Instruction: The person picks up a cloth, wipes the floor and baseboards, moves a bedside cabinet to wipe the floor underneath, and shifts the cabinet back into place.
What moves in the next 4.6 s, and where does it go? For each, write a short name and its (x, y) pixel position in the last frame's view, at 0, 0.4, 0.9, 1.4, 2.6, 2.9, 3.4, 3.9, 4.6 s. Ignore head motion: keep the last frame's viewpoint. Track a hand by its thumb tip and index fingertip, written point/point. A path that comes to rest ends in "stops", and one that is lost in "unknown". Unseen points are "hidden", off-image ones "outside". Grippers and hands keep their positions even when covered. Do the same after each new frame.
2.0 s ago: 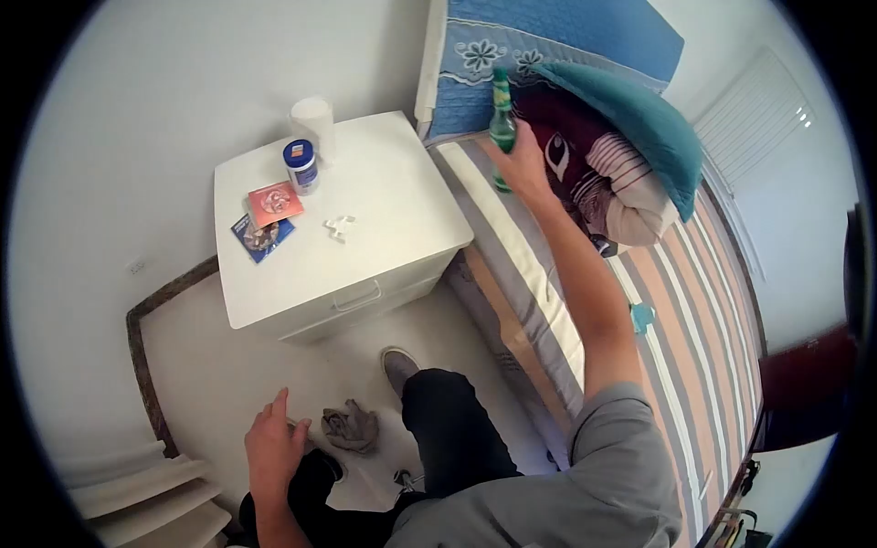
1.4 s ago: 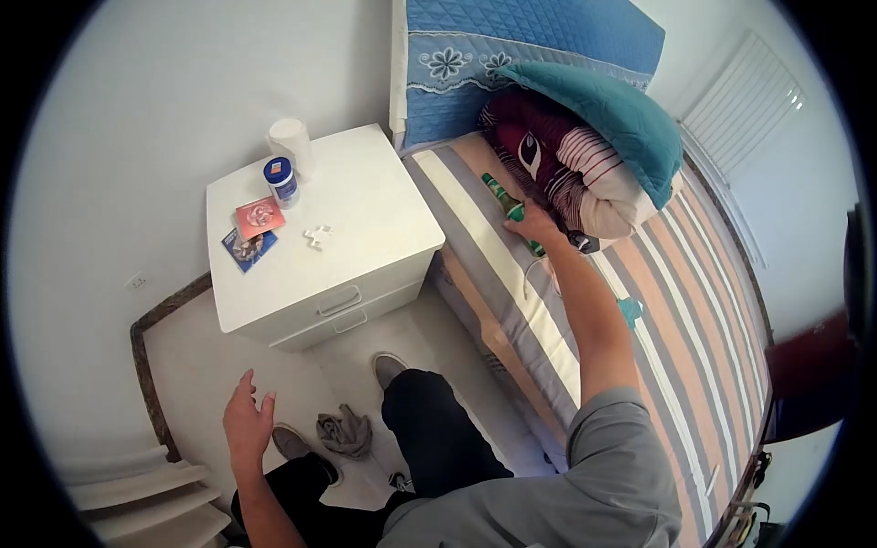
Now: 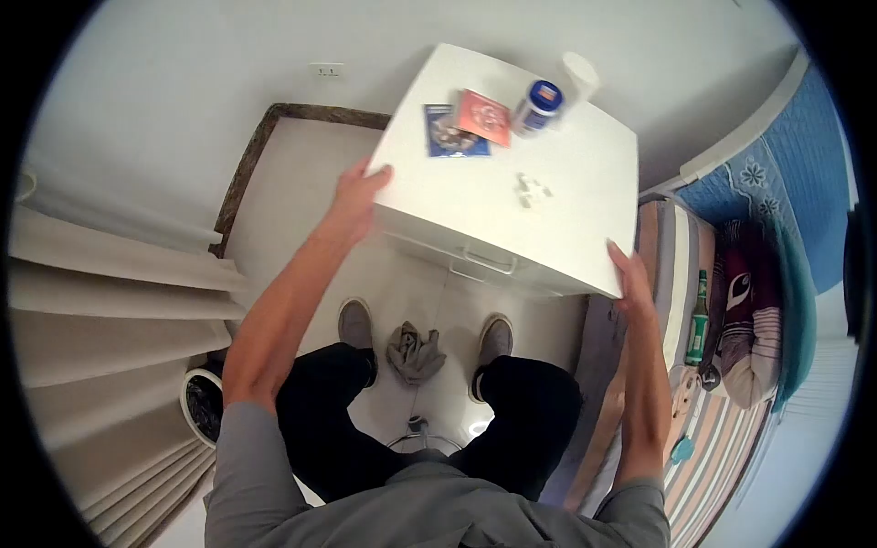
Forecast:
white bedside cabinet: (510, 178) (405, 150) (330, 133) (326, 140) stops
grey cloth: (414, 353) (414, 353) (414, 353) (414, 353) (456, 164) (443, 171) (589, 196) (541, 181) (613, 205)
left hand: (391, 167)/(393, 159) (257, 163)/(265, 159) (185, 157)/(192, 157) (317, 138)/(311, 104) (455, 117)/(454, 116) (453, 126)/(457, 118) (461, 132)/(462, 116) stops
right hand: (611, 244)/(607, 237) (489, 204)/(495, 191) (364, 173)/(402, 156) (403, 307)/(405, 297) (460, 167)/(453, 152) (436, 189)/(432, 176) (599, 186)/(608, 186) (563, 176)/(560, 177) (624, 190)/(633, 190)

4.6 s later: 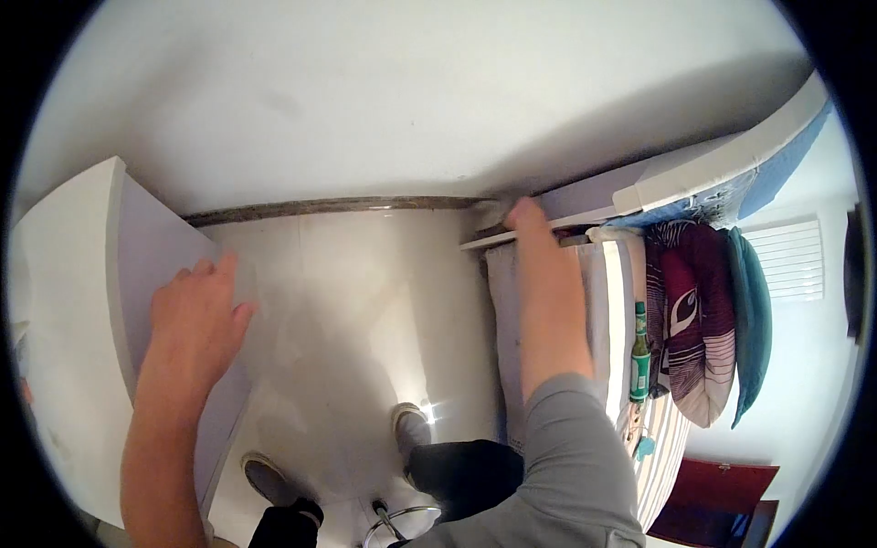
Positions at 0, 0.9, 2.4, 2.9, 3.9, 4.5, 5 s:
grey cloth: (496, 212) (527, 194) (338, 220) (280, 168) (344, 301) (488, 216) (442, 211)
left hand: (237, 313)/(222, 271) (247, 320)/(232, 286) (240, 310)/(222, 277) (244, 310)/(222, 284) (240, 306)/(222, 275) (250, 303)/(244, 250) (259, 289)/(263, 232)
right hand: (510, 195)/(521, 189) (515, 204)/(528, 191) (374, 197)/(374, 157) (297, 178)/(290, 169) (357, 278)/(348, 264) (474, 208)/(483, 209) (433, 224)/(442, 217)

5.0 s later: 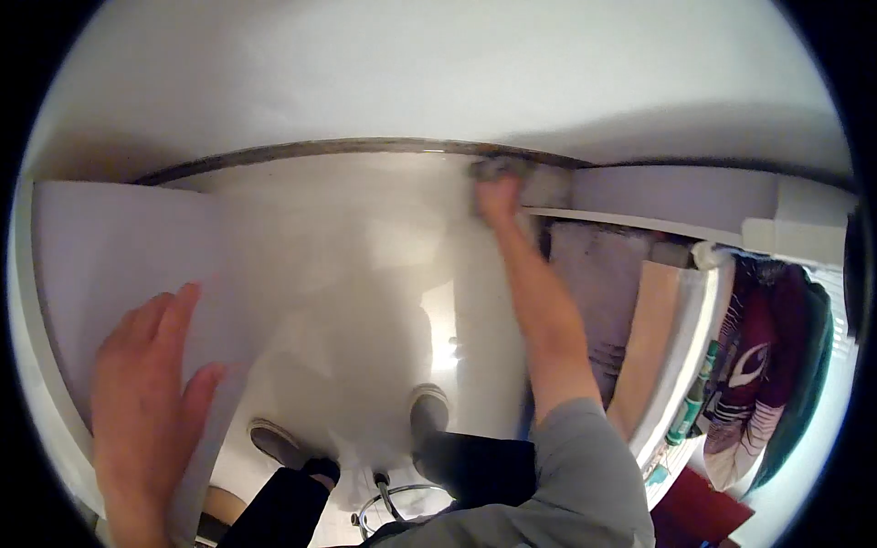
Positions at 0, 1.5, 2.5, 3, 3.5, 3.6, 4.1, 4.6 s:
grey cloth: (499, 171) (521, 217) (485, 206) (421, 195) (480, 168) (426, 173) (302, 173) (251, 181)
left hand: (204, 374)/(188, 291) (194, 366)/(216, 282) (226, 366)/(224, 282) (238, 368)/(231, 279) (251, 371)/(246, 284) (258, 371)/(247, 292) (239, 372)/(216, 315) (257, 362)/(230, 325)
right hand: (485, 185)/(498, 176) (512, 242)/(533, 221) (505, 207)/(507, 195) (430, 218)/(418, 197) (462, 177)/(486, 165) (422, 189)/(430, 166) (289, 203)/(275, 178) (272, 185)/(263, 162)

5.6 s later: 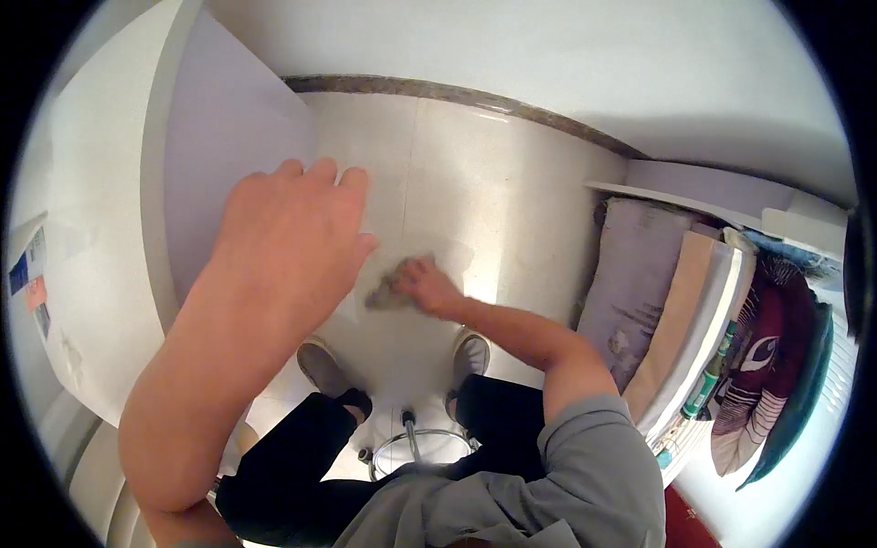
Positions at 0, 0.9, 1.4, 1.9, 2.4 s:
grey cloth: (399, 285) (434, 291) (476, 244) (535, 219) (457, 279)
left hand: (351, 242)/(335, 205) (343, 241)/(334, 201) (346, 234)/(347, 181) (347, 231)/(357, 172) (353, 238)/(359, 181)
right hand: (414, 293)/(395, 286) (457, 299)/(446, 271) (475, 254)/(476, 231) (534, 221)/(556, 205) (465, 290)/(465, 266)

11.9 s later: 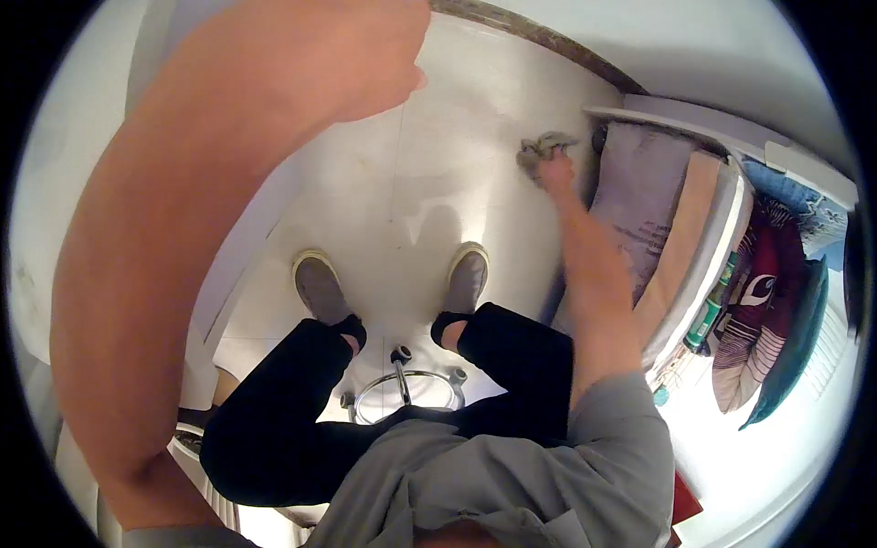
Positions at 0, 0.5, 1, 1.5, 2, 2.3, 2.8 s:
grey cloth: (543, 155) (426, 210) (522, 186) (555, 185) (546, 184) (553, 182) (537, 204)
left hand: (423, 69)/(372, 47) (398, 71)/(392, 18) (409, 90)/(438, 34) (404, 78)/(424, 24) (383, 87)/(425, 34) stops
right hand: (541, 162)/(552, 150) (436, 225)/(436, 194) (516, 204)/(521, 189) (558, 190)/(569, 177) (543, 203)/(549, 191) (549, 197)/(552, 187) (542, 212)/(545, 201)

